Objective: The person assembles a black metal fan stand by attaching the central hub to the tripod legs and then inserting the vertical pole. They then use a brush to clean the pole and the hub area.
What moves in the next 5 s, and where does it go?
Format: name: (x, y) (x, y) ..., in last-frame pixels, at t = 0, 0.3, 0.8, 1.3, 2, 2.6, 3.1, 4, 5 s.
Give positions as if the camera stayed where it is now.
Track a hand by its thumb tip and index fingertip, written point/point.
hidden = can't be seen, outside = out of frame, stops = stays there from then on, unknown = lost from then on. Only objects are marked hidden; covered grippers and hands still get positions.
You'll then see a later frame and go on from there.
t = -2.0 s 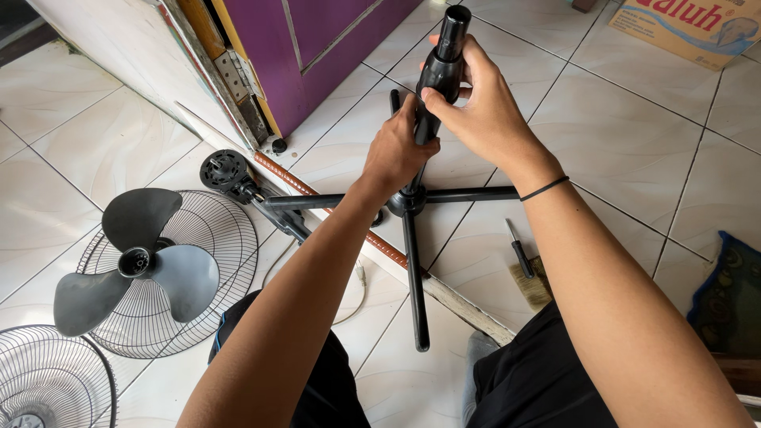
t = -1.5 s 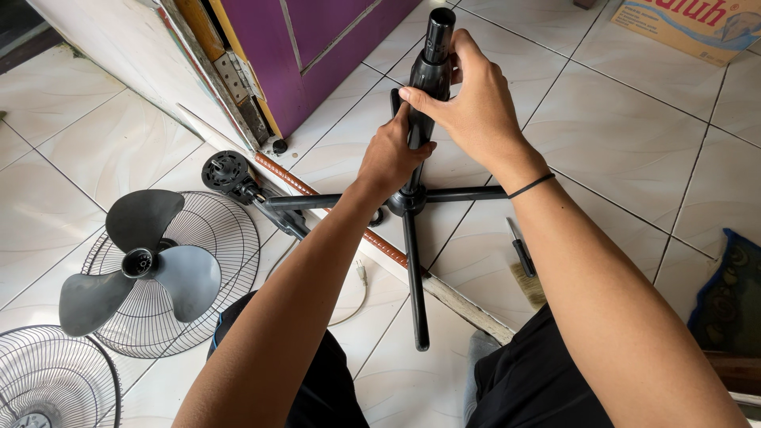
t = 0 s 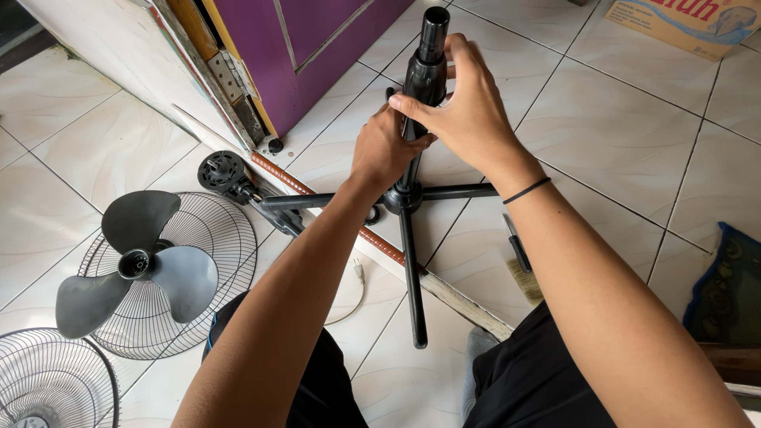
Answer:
left hand: (434, 141)/(415, 111) (429, 144)/(416, 108) (435, 131)/(411, 102) (439, 120)/(417, 92) (436, 128)/(419, 100) stops
right hand: (398, 102)/(432, 60) (411, 92)/(427, 52) (405, 84)/(421, 50) (407, 72)/(425, 41) (406, 79)/(425, 50) (406, 84)/(427, 57) (404, 88)/(435, 68) (410, 90)/(420, 53) (411, 95)/(417, 59)

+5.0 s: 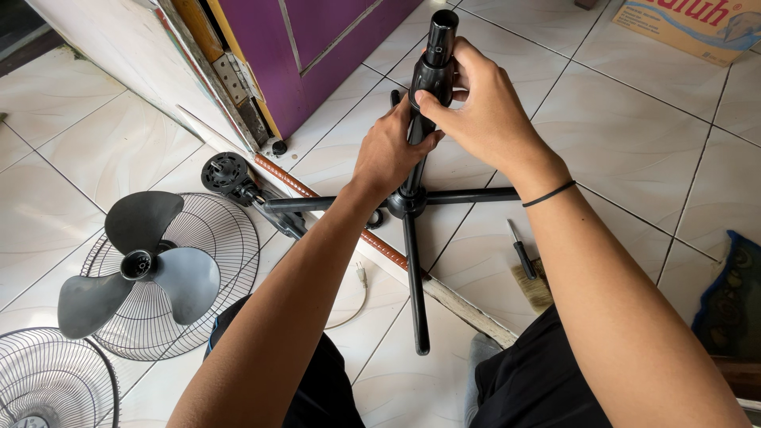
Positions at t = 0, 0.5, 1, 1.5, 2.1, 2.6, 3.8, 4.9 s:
left hand: (442, 136)/(425, 105) (441, 143)/(421, 119) (438, 144)/(419, 124) (430, 158)/(412, 129) (413, 217)/(389, 182) (411, 215)/(389, 182) (411, 212)/(396, 174) (412, 209)/(397, 173)
right hand: (418, 96)/(425, 60) (416, 87)/(442, 60) (423, 92)/(429, 57) (415, 90)/(434, 59) (406, 90)/(435, 65) (420, 96)/(425, 56) (412, 94)/(439, 60) (410, 97)/(437, 78)

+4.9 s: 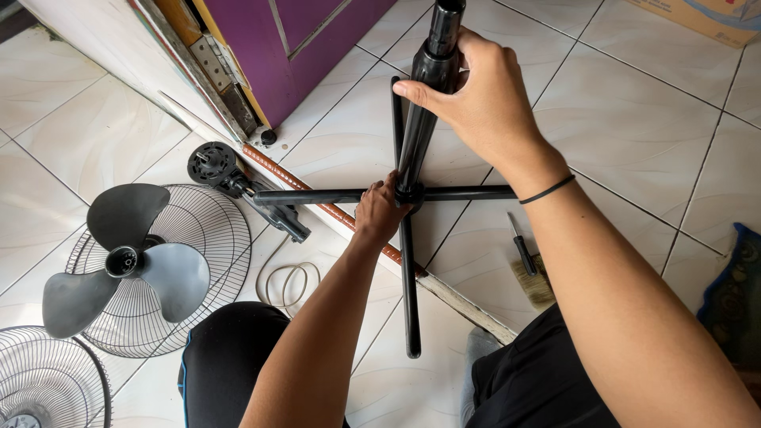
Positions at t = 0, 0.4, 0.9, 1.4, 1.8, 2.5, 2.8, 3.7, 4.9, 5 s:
right hand: (404, 91)/(434, 69) (407, 97)/(432, 63) (413, 104)/(430, 72) (406, 88)/(444, 54) (409, 82)/(447, 46) (407, 86)/(443, 56) (419, 97)/(436, 68) (406, 88)/(441, 30) (399, 85)/(440, 59) (413, 93)/(427, 41)

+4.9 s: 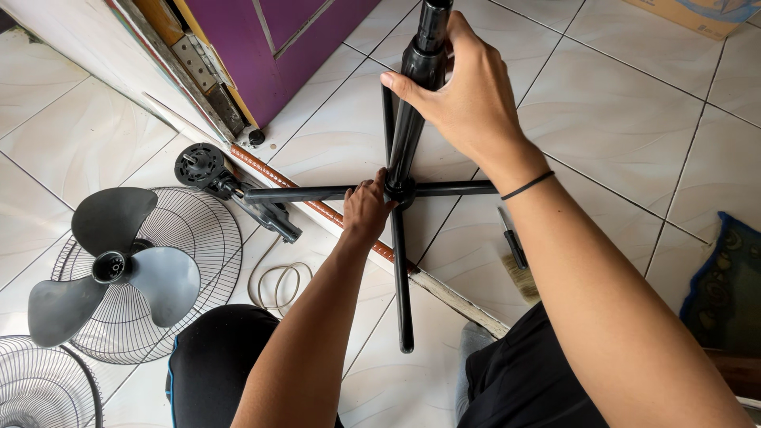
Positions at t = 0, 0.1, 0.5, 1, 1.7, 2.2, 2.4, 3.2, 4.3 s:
left hand: (395, 203)/(381, 166) (399, 201)/(382, 161) (412, 178)/(392, 153) (401, 206)/(382, 165) (407, 207)/(378, 170) (407, 205)/(378, 169) stops
right hand: (387, 81)/(428, 55) (401, 89)/(414, 36) (408, 91)/(423, 59) (413, 93)/(417, 44) (411, 88)/(426, 48) (401, 92)/(422, 38) (403, 88)/(421, 48) (402, 87)/(444, 56) (395, 78)/(438, 46)

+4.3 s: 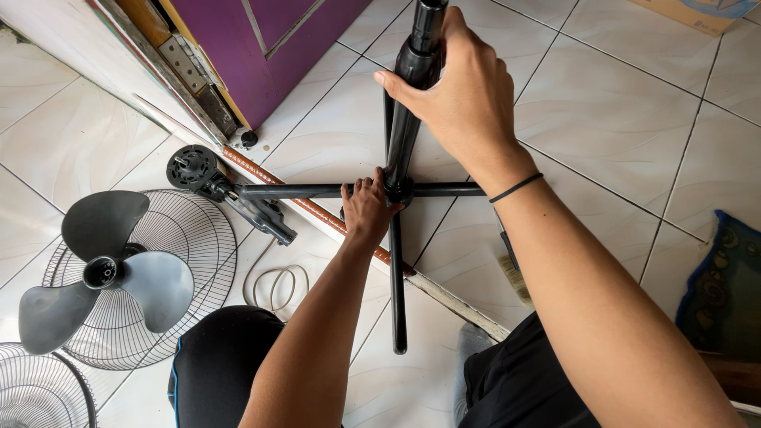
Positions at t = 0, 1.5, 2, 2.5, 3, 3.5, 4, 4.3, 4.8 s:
right hand: (387, 81)/(431, 48) (388, 117)/(416, 54) (406, 117)/(419, 75) (384, 126)/(399, 121) (395, 100)/(398, 73) (401, 93)/(404, 59) (400, 88)/(416, 27) (404, 90)/(414, 63) (413, 93)/(411, 44)

